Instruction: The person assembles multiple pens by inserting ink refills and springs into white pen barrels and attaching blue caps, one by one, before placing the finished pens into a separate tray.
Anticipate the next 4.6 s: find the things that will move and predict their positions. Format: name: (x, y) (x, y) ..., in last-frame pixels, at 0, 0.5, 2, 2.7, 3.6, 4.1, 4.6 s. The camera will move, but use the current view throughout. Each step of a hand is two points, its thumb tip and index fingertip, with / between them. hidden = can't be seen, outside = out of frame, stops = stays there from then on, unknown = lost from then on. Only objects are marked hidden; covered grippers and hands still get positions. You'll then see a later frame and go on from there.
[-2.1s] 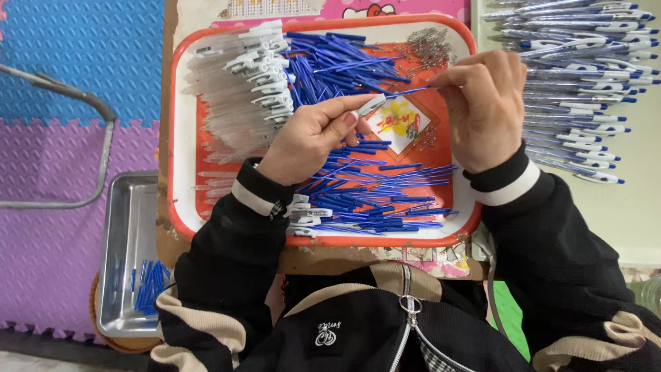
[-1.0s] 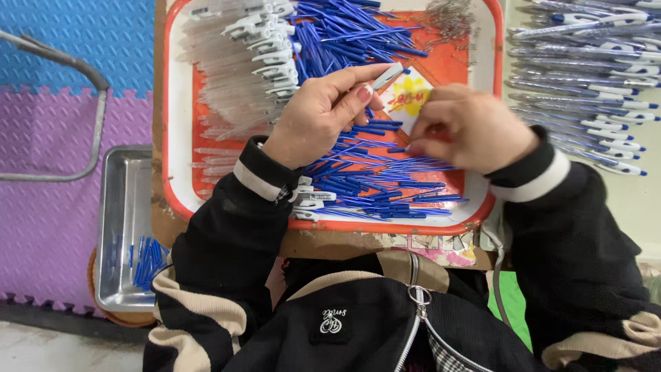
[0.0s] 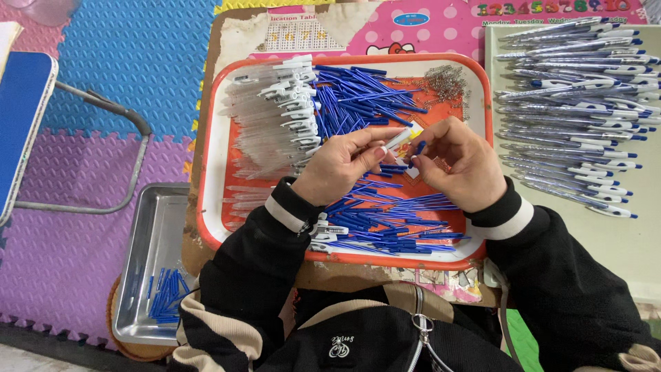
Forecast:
clear pen barrel with white clip: (399, 139) (398, 145) (404, 153) stops
blue pen cap piece: (418, 151) (441, 132) (440, 135) (439, 132) (440, 131) (441, 130) (436, 133)
left hand: (386, 149)/(403, 127) (391, 154)/(408, 130) (394, 162)/(411, 142) (392, 154)/(405, 150) (389, 155)/(404, 152) (390, 155)/(405, 150) (389, 154)/(407, 162)
right hand: (417, 160)/(421, 141) (440, 133)/(453, 116) (429, 143)/(456, 114) (437, 135)/(450, 118) (441, 134)/(454, 117) (446, 127)/(457, 113) (444, 130)/(455, 126)

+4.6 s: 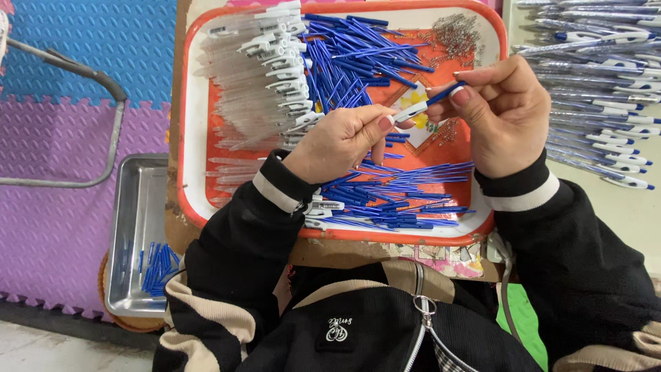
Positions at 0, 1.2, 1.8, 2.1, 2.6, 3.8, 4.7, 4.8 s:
clear pen barrel with white clip: (408, 113) (422, 96) (421, 101) (421, 102) (419, 101) (425, 100) stops
blue pen cap piece: (445, 93) (470, 73) (468, 81) (469, 82) (465, 82) (473, 77) stops
left hand: (390, 119)/(410, 128) (382, 120)/(404, 102) (382, 123)/(404, 104) (384, 124)/(405, 103) (383, 123)/(403, 103) (387, 127)/(409, 103) stops
right hand: (456, 89)/(468, 85) (473, 72)/(477, 74) (463, 83)/(466, 76) (468, 82)/(473, 87) (464, 79)/(466, 81) (484, 66)/(490, 80) (483, 68)/(483, 80) (484, 68)/(480, 76)

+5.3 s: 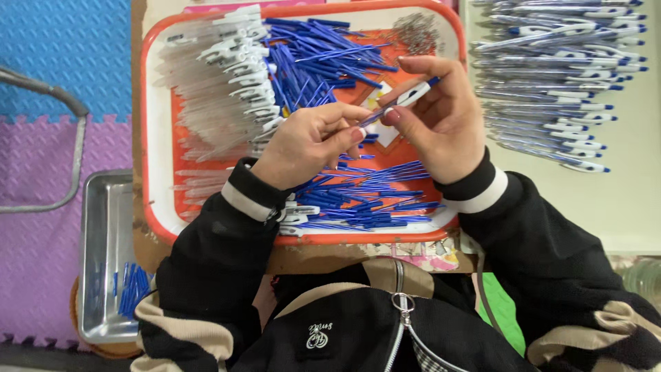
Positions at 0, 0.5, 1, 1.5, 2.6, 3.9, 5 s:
clear pen barrel with white clip: (387, 107) (554, 54) (536, 38) (536, 38) hidden hidden hidden
clear pen barrel with white clip: hidden hidden hidden hidden (328, 107) (349, 123) (302, 72)
blue pen cap piece: (433, 82) (637, 10) hidden hidden hidden hidden hidden
small metal spring: hidden hidden hidden hidden (425, 78) (370, 114) hidden
left hand: (362, 133)/(374, 118) (355, 120)/(367, 108) (347, 122)/(355, 117) (247, 75)/(247, 77) (316, 113)/(331, 99) (336, 130)/(349, 118) (293, 90)/(299, 66)
right hand: (386, 109)/(405, 69) (576, 33)/outside (587, 35)/(605, 29) (393, 122)/(392, 114) (428, 71)/(436, 69) (378, 117)/(370, 112) (369, 116)/(354, 89)

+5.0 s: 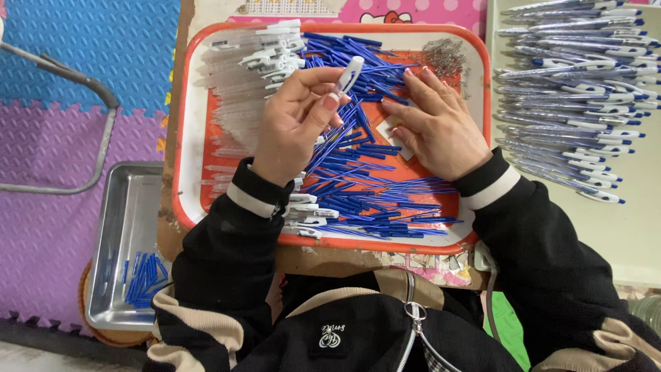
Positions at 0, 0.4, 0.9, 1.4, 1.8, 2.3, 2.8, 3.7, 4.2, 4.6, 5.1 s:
clear pen barrel with white clip: (345, 83) (347, 83) (352, 86) (360, 100) (375, 112) (381, 125) (371, 133) (366, 106) (380, 131) stops
thin blue ink refill: hidden hidden hidden (369, 156) (417, 98) (409, 114) hidden hidden hidden hidden hidden
left hand: (335, 98)/(342, 77) (337, 97)/(344, 77) (341, 102)/(348, 80) (350, 111)/(359, 91) (358, 120)/(370, 104) (361, 130)/(378, 117) (362, 134)/(378, 126) (353, 120)/(364, 102) (365, 137)/(382, 126) (367, 141)/(384, 131) (365, 136)/(379, 137)
right hand: (397, 129)/(384, 103) (395, 135)/(384, 119) (362, 171)/(338, 144) (384, 146)/(373, 144) (434, 93)/(436, 90) (443, 92)/(422, 102) (410, 147)/(383, 117) (404, 151)/(396, 135) (423, 121)/(416, 113) (411, 127)/(430, 109) (429, 118)/(439, 113)

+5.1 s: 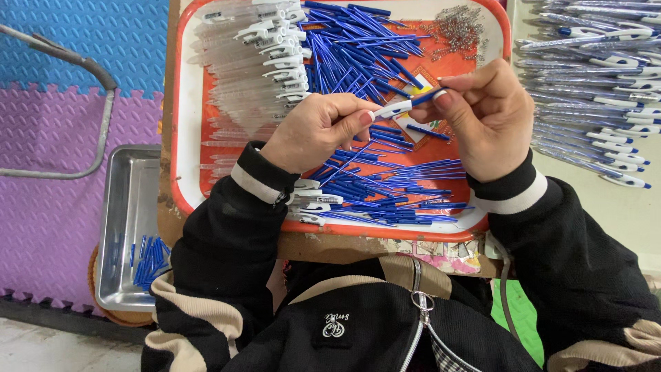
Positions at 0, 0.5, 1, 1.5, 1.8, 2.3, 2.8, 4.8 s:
clear pen barrel with white clip: (388, 111) (398, 103) (403, 100) (403, 103) (403, 104) (405, 111) (406, 106) (565, 36)
blue pen cap piece: (428, 96) (445, 89) (457, 78) (459, 81) (457, 82) (462, 94) (461, 85) hidden
left hand: (370, 116)/(385, 117) (378, 121)/(396, 94) (373, 122)/(389, 101) (372, 124)/(390, 103) (373, 126)/(389, 104) (375, 133)/(393, 114) (375, 126)/(395, 104) (324, 113)/(314, 115)
right hand: (442, 94)/(452, 89) (438, 90)/(449, 91) (464, 73)/(465, 80) (462, 75)/(457, 78) (459, 77)/(457, 80) (462, 97)/(457, 91) (462, 84)/(457, 83) (589, 9)/outside

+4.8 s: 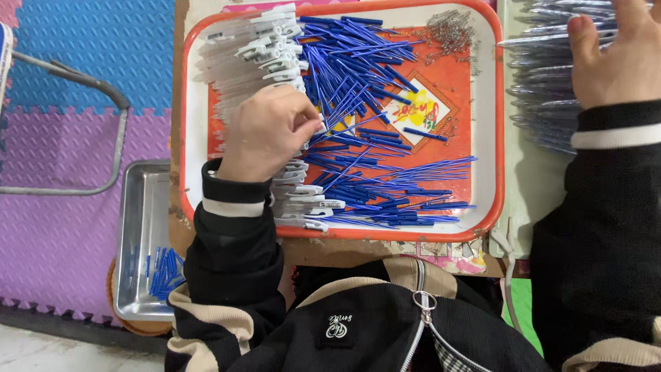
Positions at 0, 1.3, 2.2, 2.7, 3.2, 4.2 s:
clear pen barrel with white clip: hidden (346, 102) (366, 116) (371, 123) (372, 125) (363, 114)
small metal spring: hidden (436, 97) (418, 94) (395, 118) (388, 115) hidden
left hand: (323, 125)/(314, 128) (345, 115)/(358, 89) (358, 123)/(376, 107) (367, 132)/(379, 115) (368, 131)/(381, 115) (358, 121)/(370, 103)
right hand: (578, 12)/outside (432, 103)/(446, 98) (430, 99)/(429, 93) (403, 120)/(400, 111) (401, 120)/(393, 115) (367, 156)/(358, 148)

